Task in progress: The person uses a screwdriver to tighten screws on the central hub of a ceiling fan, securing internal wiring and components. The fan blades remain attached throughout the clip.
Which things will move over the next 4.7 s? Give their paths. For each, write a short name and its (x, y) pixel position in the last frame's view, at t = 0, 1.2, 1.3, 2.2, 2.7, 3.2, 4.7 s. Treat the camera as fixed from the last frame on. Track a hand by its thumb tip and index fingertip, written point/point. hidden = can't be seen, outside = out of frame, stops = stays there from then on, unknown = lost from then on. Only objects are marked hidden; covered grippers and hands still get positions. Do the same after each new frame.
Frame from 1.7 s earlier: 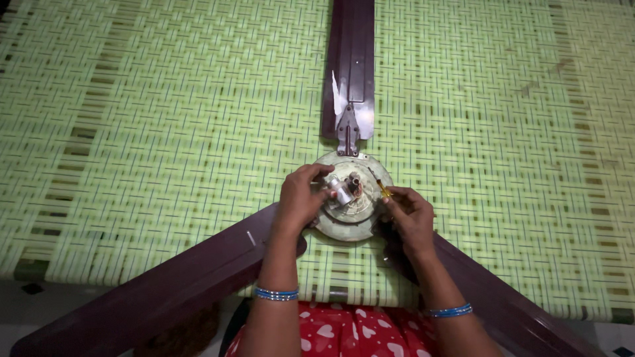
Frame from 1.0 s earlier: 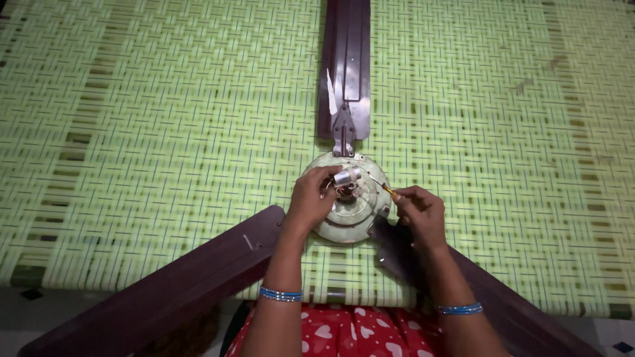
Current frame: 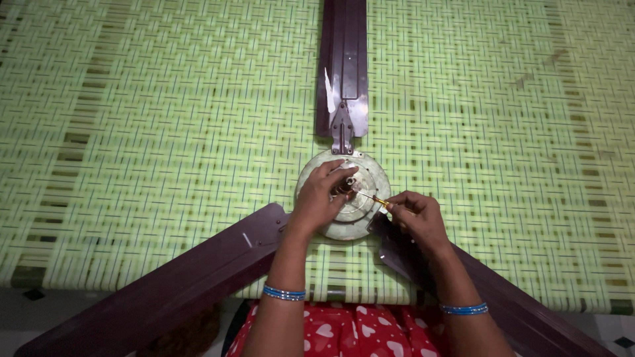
left hand: (349, 197)/(354, 170) (345, 196)/(343, 158) stops
right hand: (391, 208)/(387, 206) (374, 213)/(376, 202) (375, 210)/(376, 200) (389, 208)/(385, 202) (385, 207)/(382, 202) (379, 214)/(387, 202) (380, 210)/(385, 208)

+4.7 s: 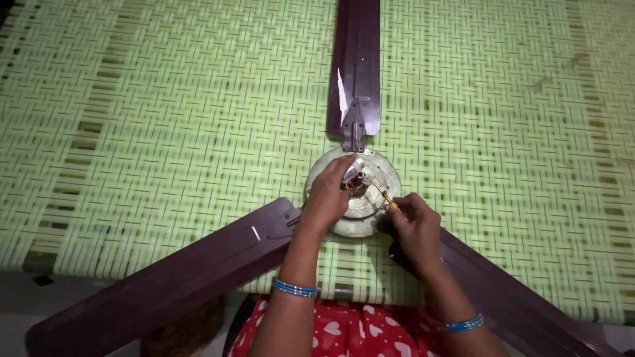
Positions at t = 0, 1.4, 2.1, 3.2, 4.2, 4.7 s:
right hand: (388, 207)/(394, 206) (395, 212)/(399, 205) (387, 210)/(395, 205) (396, 209)/(397, 201) (387, 212)/(391, 201) (382, 219)/(386, 205)

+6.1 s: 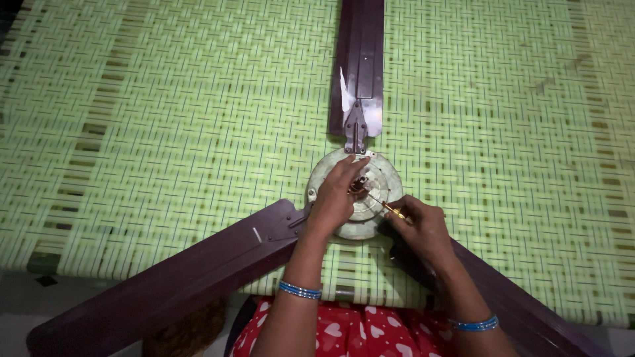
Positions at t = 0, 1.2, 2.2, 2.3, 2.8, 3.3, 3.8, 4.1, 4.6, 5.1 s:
yellow-handled screwdriver: (390, 208) (386, 206) (384, 206) (385, 208) (400, 199) (402, 197) (404, 197) (404, 197) (395, 202) (399, 200)
silver cylindrical capacitor: (361, 172) (360, 172) (360, 170) (360, 170) (358, 173) (350, 178) (357, 200) (376, 188) (361, 173) (356, 171)
left hand: (354, 193)/(367, 158) (352, 197)/(364, 156) (352, 194)/(365, 156) (351, 194)/(364, 155) (354, 197)/(364, 157) (363, 200)/(353, 163) (351, 209)/(342, 195) (371, 231)/(370, 212) (372, 204)/(364, 161) (353, 188)/(353, 160)
right hand: (389, 217)/(391, 208) (389, 217)/(389, 206) (381, 212)/(383, 209) (385, 217)/(387, 204) (400, 208)/(404, 198) (404, 211)/(403, 196) (405, 207)/(403, 193) (403, 207)/(404, 194) (392, 212)/(395, 201) (402, 210)/(402, 198)

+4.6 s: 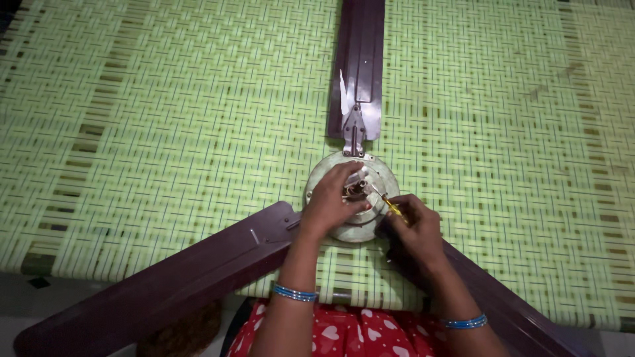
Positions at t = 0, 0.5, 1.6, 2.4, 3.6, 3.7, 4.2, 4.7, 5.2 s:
yellow-handled screwdriver: (391, 205) (395, 203) (391, 206) (389, 205) (377, 206) (376, 207) (381, 208) (397, 204) (394, 206)
left hand: (369, 206)/(361, 164) (350, 191)/(350, 162) (361, 206)/(366, 170) stops
right hand: (388, 214)/(391, 204) (398, 213)/(398, 201) (394, 216)/(395, 204) (394, 216)/(396, 204) (380, 215)/(379, 203) (379, 215)/(378, 203) (386, 211)/(377, 207) (404, 211)/(396, 205) (400, 210)/(393, 205)

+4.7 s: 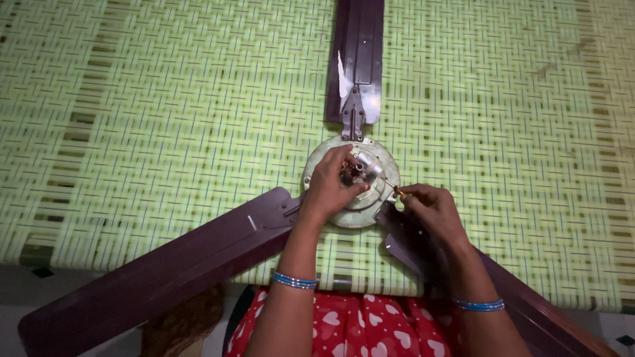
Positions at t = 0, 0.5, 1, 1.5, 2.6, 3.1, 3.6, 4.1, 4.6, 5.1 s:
yellow-handled screwdriver: (399, 191) (396, 193) (393, 191) (387, 196) (384, 193) (385, 195) (379, 195) (375, 198) (370, 202) (366, 199)
silver cylindrical capacitor: (368, 164) (368, 164) (367, 163) (367, 164) (368, 167) (369, 168) (369, 169) (371, 173) (369, 175) (373, 177)
left hand: (368, 189)/(353, 147) (365, 190)/(355, 146) (366, 188)/(355, 146) (363, 188)/(355, 145) (355, 193)/(365, 151) (356, 196)/(368, 155) (360, 197)/(368, 158) (358, 193)/(368, 150) (350, 190)/(366, 156) (354, 189)/(370, 158)
right hand: (406, 199)/(398, 192) (402, 198)/(395, 193) (397, 198)/(394, 190) (388, 204)/(385, 192) (384, 203)/(385, 188) (385, 204)/(386, 191) (381, 204)/(381, 191) (378, 208)/(378, 193) (369, 210)/(372, 199) (367, 207)/(359, 201)

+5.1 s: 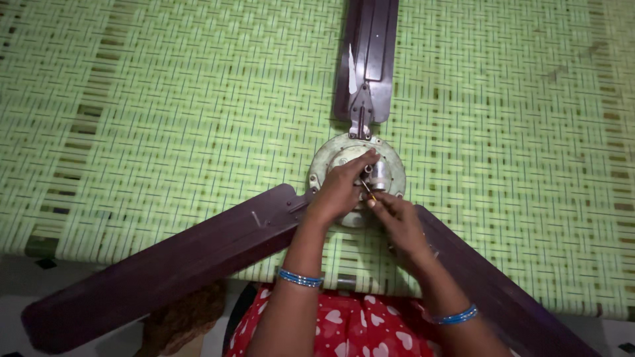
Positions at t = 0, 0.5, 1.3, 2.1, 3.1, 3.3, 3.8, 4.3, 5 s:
yellow-handled screwdriver: (372, 197) (381, 200) stops
right hand: (373, 205)/(365, 199) (382, 208)/(374, 205) (386, 206)/(375, 203) (384, 206)/(373, 204) (392, 204)/(382, 199) (391, 202)/(383, 197) (390, 203)/(380, 197) stops

